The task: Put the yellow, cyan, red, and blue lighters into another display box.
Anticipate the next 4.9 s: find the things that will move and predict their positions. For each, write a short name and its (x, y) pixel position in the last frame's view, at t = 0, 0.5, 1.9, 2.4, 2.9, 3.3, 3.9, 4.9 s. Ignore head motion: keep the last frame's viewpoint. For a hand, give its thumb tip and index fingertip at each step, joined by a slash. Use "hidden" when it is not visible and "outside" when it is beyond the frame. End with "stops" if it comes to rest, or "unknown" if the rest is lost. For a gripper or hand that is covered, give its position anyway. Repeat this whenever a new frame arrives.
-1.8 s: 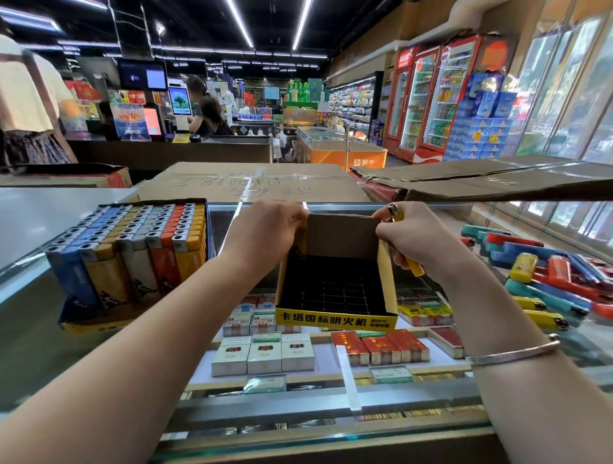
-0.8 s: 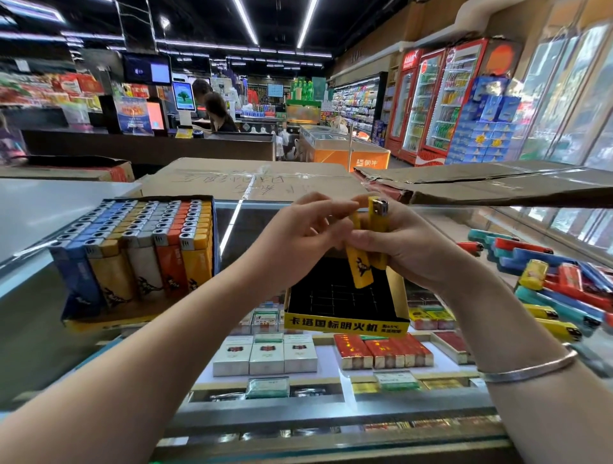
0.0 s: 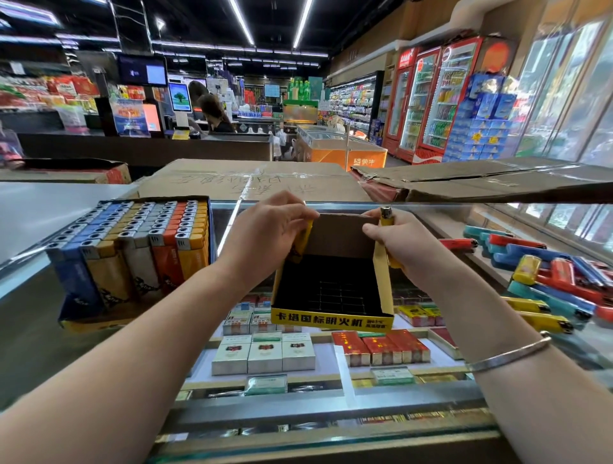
yellow cardboard display box: (333, 274) (330, 273) (327, 272) (328, 279) (329, 277) (331, 274) (333, 273) (391, 289)
yellow lighter: (301, 239) (296, 235) (296, 237) (336, 258) stops
yellow lighter: (390, 237) (388, 237) (392, 234) (357, 212) (300, 216) (290, 240) (298, 241) (334, 263)
yellow lighter: (544, 322) (544, 322) (544, 322) (544, 322) (544, 322) (544, 322) (544, 322) (517, 327)
left hand: (309, 221)/(319, 211) (298, 211)/(305, 200) (298, 219)/(304, 214) (342, 210)/(337, 192) (300, 204)/(302, 187) (298, 224)/(304, 209) (295, 235)/(312, 208) (352, 266)/(338, 219)
right hand: (362, 224)/(355, 220) (363, 233)/(355, 223) (363, 234)/(354, 226) (344, 231)/(351, 198) (358, 230)/(360, 204) (362, 238)/(352, 223) (375, 237)/(358, 223) (527, 325)/(503, 312)

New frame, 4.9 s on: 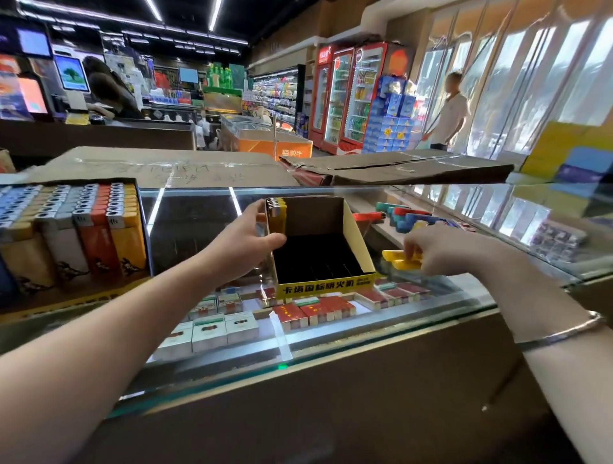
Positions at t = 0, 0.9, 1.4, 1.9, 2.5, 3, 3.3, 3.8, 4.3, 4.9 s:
yellow cardboard display box: (319, 249) (319, 247) (302, 248) (284, 254) (285, 247) (285, 247) (285, 247) (287, 248) (284, 252) (284, 255)
yellow lighter: (396, 255) (420, 244) (395, 238) (304, 184) (296, 200) (310, 194) (333, 204) hidden hidden hidden
yellow lighter: (407, 264) (417, 249) (395, 243) (318, 175) (309, 190) (320, 182) (334, 189) (321, 191) stops
cyan lighter: hidden (415, 234) (362, 211) (293, 183) (279, 195) (283, 177) (271, 186) (257, 221) (261, 216) (258, 221)
left hand: (286, 235)/(270, 197) (288, 236)/(270, 199) (264, 236)/(266, 191) (241, 235)/(247, 198) (282, 217)/(291, 187) (265, 179)/(266, 161) (253, 174)/(252, 160) (276, 201)/(273, 198) (270, 199)/(268, 193) (262, 201)/(267, 198)
right hand: (417, 268)/(402, 260) (421, 256)/(418, 240) (400, 258)/(376, 237) (283, 148)/(298, 157) (280, 161)/(280, 170) (294, 156)/(298, 165) (307, 174)/(313, 171) (292, 187)/(300, 184) stops

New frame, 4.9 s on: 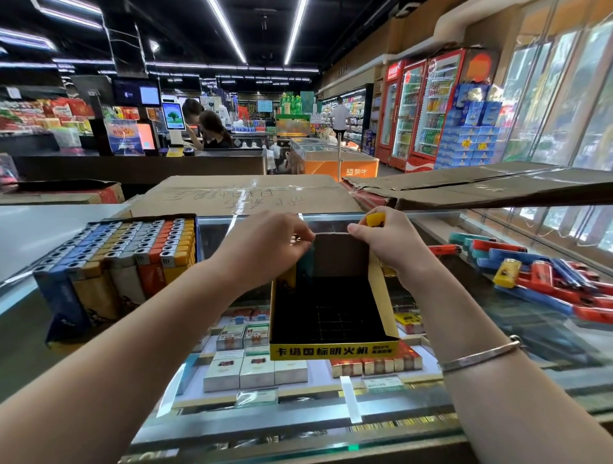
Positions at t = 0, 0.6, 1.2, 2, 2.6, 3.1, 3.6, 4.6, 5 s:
yellow lighter: hidden (345, 229) (314, 218) (282, 272) (293, 269) (303, 267) stops
yellow lighter: (377, 230) (372, 220) (371, 222) (370, 231) (345, 223) (302, 211) (277, 280) (276, 279) (301, 274)
left hand: (311, 238)/(317, 234) (329, 243)/(328, 219) (308, 216)/(314, 204) (295, 267)/(298, 252) (341, 255)/(343, 231) (297, 208)/(301, 194) (283, 280)/(293, 271) (290, 268)/(311, 251) (286, 272)/(297, 224)
right hand: (346, 222)/(354, 221) (350, 184)/(344, 203) (349, 183)/(346, 198) (343, 223)/(343, 220) (347, 178)/(329, 227) (355, 176)/(337, 213) (353, 190)/(339, 221) (343, 199)/(331, 228) (335, 227)/(330, 233)

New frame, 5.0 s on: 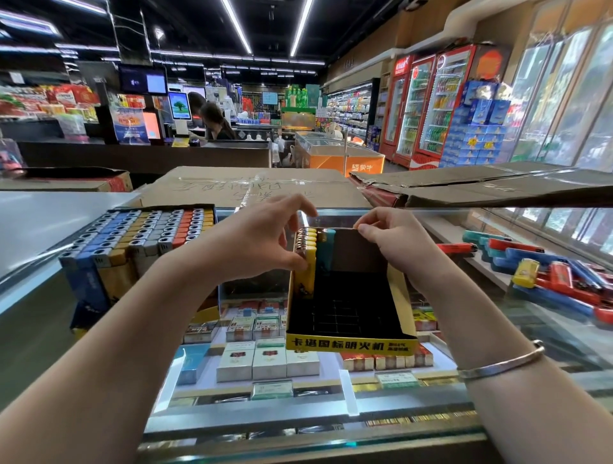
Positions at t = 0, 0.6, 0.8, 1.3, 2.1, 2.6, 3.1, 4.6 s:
yellow cardboard display box: (351, 292) (373, 284) (375, 283) (376, 284) (385, 289) (385, 289) (372, 290) (367, 300)
yellow lighter: (526, 273) (526, 273) (526, 273) (526, 273) (535, 266) (540, 262) (496, 229) (406, 214)
red lighter: (456, 249) (436, 248) (437, 248) (448, 233) (504, 248) (542, 250) (509, 221) (417, 197)
red lighter: (560, 276) (560, 276) (560, 276) (560, 276) hidden hidden (504, 229) (363, 231)
left hand: (309, 265)/(321, 217) (340, 279)/(327, 211) (343, 277)/(329, 212) (343, 277)/(331, 213) (352, 281)/(341, 215) (351, 283)/(343, 215) (335, 292)/(340, 222) (342, 214)/(339, 201)
right hand: (356, 221)/(351, 227) (433, 231)/(432, 219) (441, 258)/(436, 237) (456, 244)/(452, 225) (502, 265)/(519, 258) (543, 275)/(555, 265) (486, 238)/(503, 215) (373, 187)/(368, 200)

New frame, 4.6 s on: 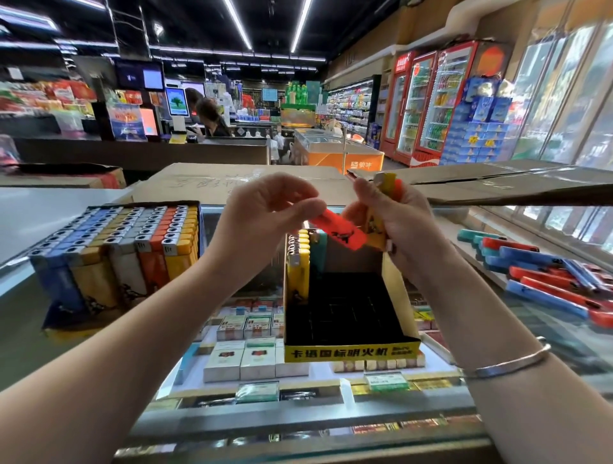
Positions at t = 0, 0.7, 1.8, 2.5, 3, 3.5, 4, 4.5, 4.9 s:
yellow lighter: (379, 210) (382, 220) (365, 241) (308, 265) (296, 280) (296, 282) (360, 270) stops
red lighter: (397, 193) (398, 202) (370, 198) (384, 221) (379, 227) (387, 227) (352, 209) (331, 212) (339, 249)
red lighter: (338, 229) (335, 253) stops
left hand: (323, 211)/(321, 197) (356, 234)/(348, 217) (337, 222)/(345, 192) (313, 247)/(327, 216) (307, 268)/(315, 259) (306, 275)/(314, 264) (349, 234)/(343, 200) (318, 206)/(323, 182) (337, 233)/(353, 222)
right hand: (357, 184)/(354, 197) (354, 194)/(358, 208) (341, 201)/(339, 214) (368, 173)/(355, 196) (360, 181)/(352, 208) (393, 168)/(374, 202) (364, 183)/(370, 193) (361, 183)/(366, 196) (359, 215)/(350, 234)

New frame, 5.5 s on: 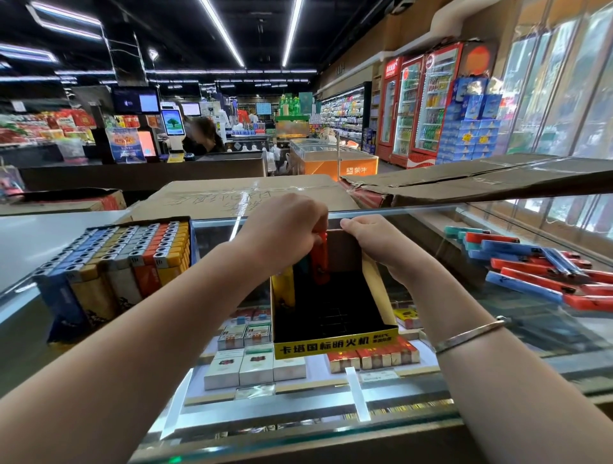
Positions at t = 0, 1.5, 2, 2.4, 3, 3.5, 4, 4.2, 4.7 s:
yellow cardboard display box: (331, 295) (349, 291) (376, 290) (389, 287) (388, 288) (383, 290) (350, 294) (341, 294) (337, 294)
red lighter: (319, 256) (363, 258) stops
bunch of red and blue lighters: (528, 280) (528, 280) (528, 280) (490, 282) (494, 271) (478, 263) (407, 208) (354, 186) (342, 206)
left hand: (321, 236)/(322, 229) (332, 285)/(310, 214) (355, 283)/(337, 226) (369, 279)/(345, 226) (368, 278)/(342, 226) (365, 288)/(333, 220) (329, 307)/(326, 229) (318, 310)/(322, 237) (327, 235)/(325, 213)
right hand: (341, 217)/(336, 239) (358, 217)/(355, 240) (493, 266)/(493, 261) (493, 289)/(480, 285) (510, 280)/(503, 270) (493, 281)/(489, 253) (395, 202)/(399, 201) (351, 164)/(352, 169) (337, 182)/(343, 189)

